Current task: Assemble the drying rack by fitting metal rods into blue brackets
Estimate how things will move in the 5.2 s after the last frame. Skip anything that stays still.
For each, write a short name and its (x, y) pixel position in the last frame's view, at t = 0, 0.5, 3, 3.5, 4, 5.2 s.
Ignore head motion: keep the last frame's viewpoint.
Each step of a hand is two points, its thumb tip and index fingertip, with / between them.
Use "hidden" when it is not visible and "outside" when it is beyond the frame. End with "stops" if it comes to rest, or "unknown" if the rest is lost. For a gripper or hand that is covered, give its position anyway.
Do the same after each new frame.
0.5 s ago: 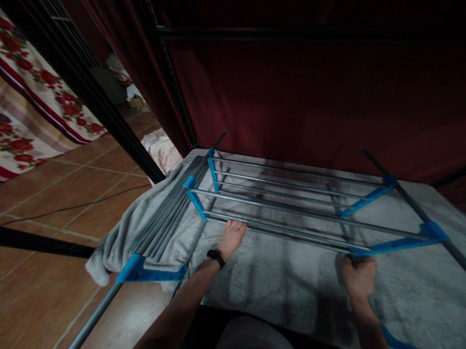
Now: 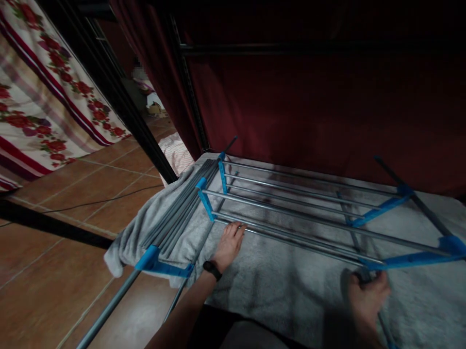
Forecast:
thin metal rod: hidden hidden hidden hidden (335, 138) (278, 271)
right hand: (351, 274)/(383, 271) (332, 275)/(347, 264) (331, 275)/(332, 265) stops

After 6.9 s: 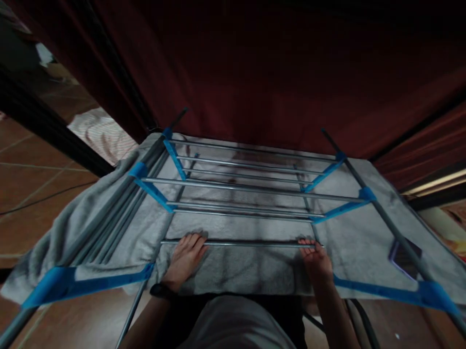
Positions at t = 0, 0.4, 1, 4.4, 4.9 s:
left hand: (205, 245)/(207, 241) (206, 246)/(207, 241) (205, 242)/(206, 237) (206, 244)/(214, 236) (206, 242)/(214, 234)
right hand: (315, 242)/(309, 243) (313, 240)/(312, 243) (318, 236)/(318, 238) unknown

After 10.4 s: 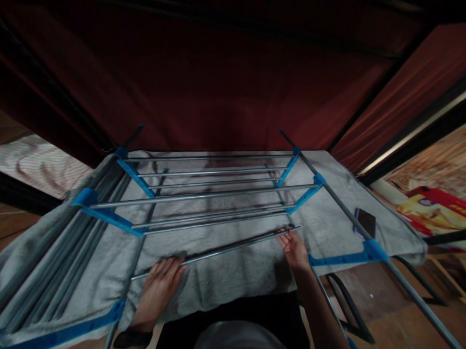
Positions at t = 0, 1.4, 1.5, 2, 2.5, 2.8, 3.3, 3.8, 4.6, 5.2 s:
thin metal rod: (227, 248) (229, 236) (229, 236) (230, 236) (230, 234) (229, 234) (225, 231) (224, 228) (230, 219) (230, 209)
left hand: (184, 269)/(185, 261) (185, 267)/(186, 256) (185, 266)/(186, 257) (186, 265)/(188, 257) (186, 265)/(188, 255) (184, 264)/(186, 255) (178, 257)/(182, 250) (175, 251)/(179, 242) (168, 237)/(175, 231) (167, 220)/(175, 215)
right hand: (289, 231)/(289, 231) (289, 206)/(293, 214) (289, 205)/(292, 213) (290, 203)/(290, 202) (291, 202)/(291, 201) (291, 201)/(291, 201) (292, 201)/(293, 202) (292, 201)/(295, 202) (292, 204)/(296, 206) (292, 203)/(296, 206)

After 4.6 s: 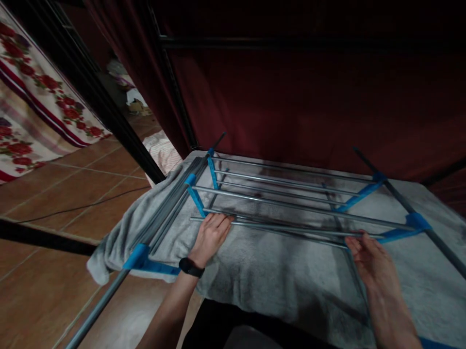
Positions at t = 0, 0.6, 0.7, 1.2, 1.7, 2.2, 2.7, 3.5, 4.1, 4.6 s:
thin metal rod: (282, 228) (284, 218) (284, 218) (273, 215) (275, 217) (275, 219) (273, 217) (273, 215) (280, 219) (270, 224)
left hand: (229, 224)/(234, 221) (232, 210)/(237, 208) (232, 211)/(237, 208) (232, 209)/(236, 208) (231, 213)/(234, 210) (231, 215)/(234, 211) (231, 217)/(235, 210) (233, 214)/(237, 208) stops
right hand: (361, 237)/(366, 241) (361, 235)/(365, 241) (361, 235)/(365, 241) (361, 232)/(364, 237) (363, 230)/(365, 236) (364, 231)/(362, 232) (381, 246)/(392, 242) (375, 245)/(388, 233) (355, 251)/(378, 242) (294, 231)/(281, 216)

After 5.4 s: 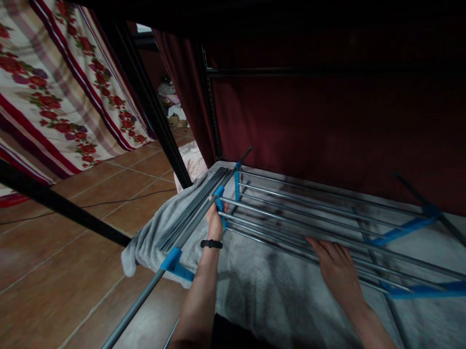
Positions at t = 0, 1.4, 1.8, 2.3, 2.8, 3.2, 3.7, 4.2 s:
right hand: (324, 256)/(306, 239) (230, 214)/(224, 205) (226, 213)/(224, 209) (225, 212)/(224, 212) (226, 212)/(225, 212) (227, 211)/(224, 211) (226, 213)/(226, 207) (229, 216)/(228, 210)

